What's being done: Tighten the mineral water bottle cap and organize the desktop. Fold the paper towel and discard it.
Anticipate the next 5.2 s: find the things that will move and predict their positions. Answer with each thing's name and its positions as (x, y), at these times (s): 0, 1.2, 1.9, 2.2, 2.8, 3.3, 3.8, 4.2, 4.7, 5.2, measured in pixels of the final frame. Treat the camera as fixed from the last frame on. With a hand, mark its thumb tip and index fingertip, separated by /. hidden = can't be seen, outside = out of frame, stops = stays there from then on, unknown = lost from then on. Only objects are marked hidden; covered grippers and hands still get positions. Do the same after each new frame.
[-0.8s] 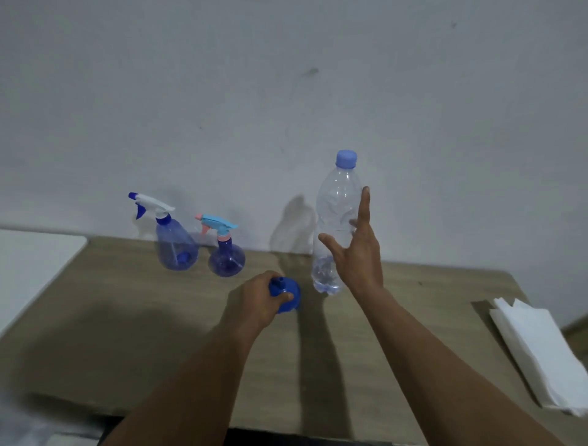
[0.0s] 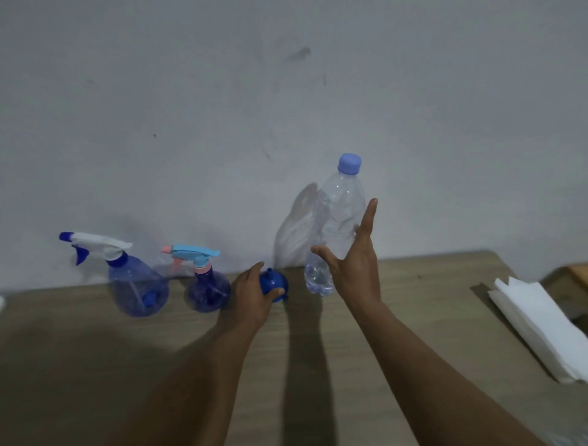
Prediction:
white paper towel sheet: (548, 326) (558, 319) (569, 328) (586, 319) outside outside outside (454, 304) (209, 376) (146, 377)
left hand: (280, 289)/(261, 266) (530, 311)/(542, 299) (569, 285)/(565, 286) (586, 265)/(584, 271) outside outside outside (424, 273)/(427, 273) (166, 349)/(165, 343) (106, 346)/(111, 326)
right hand: (314, 244)/(380, 200) (562, 344)/(568, 335) outside outside outside outside outside (528, 299)/(520, 295) (258, 353)/(247, 349) (174, 350)/(177, 327)

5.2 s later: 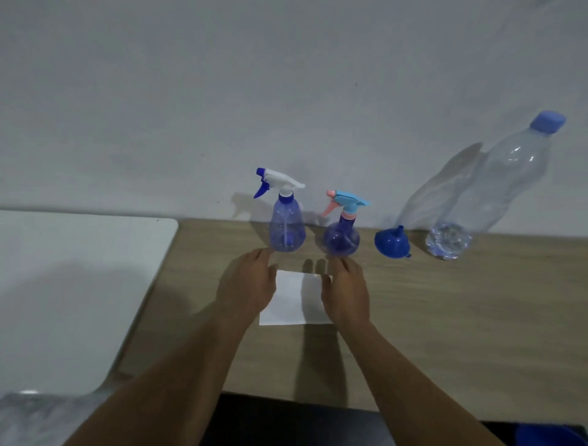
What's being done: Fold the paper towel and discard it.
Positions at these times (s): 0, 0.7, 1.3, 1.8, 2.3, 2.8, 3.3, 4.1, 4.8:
white paper towel sheet: (299, 298) (336, 289) (446, 294) (492, 315) (395, 331) (277, 326) (311, 367) (563, 388) outside
left hand: (274, 267)/(272, 253) (323, 284)/(319, 260) (436, 299)/(426, 273) (489, 320)/(474, 290) (385, 333)/(375, 297) (268, 331)/(261, 296) (301, 376)/(287, 330) (554, 394)/(525, 351) outside
right hand: (326, 280)/(327, 262) (349, 289)/(348, 267) (477, 306)/(454, 277) (520, 325)/(503, 296) (414, 345)/(411, 314) (288, 335)/(295, 305) (331, 386)/(326, 341) outside/(566, 362) outside

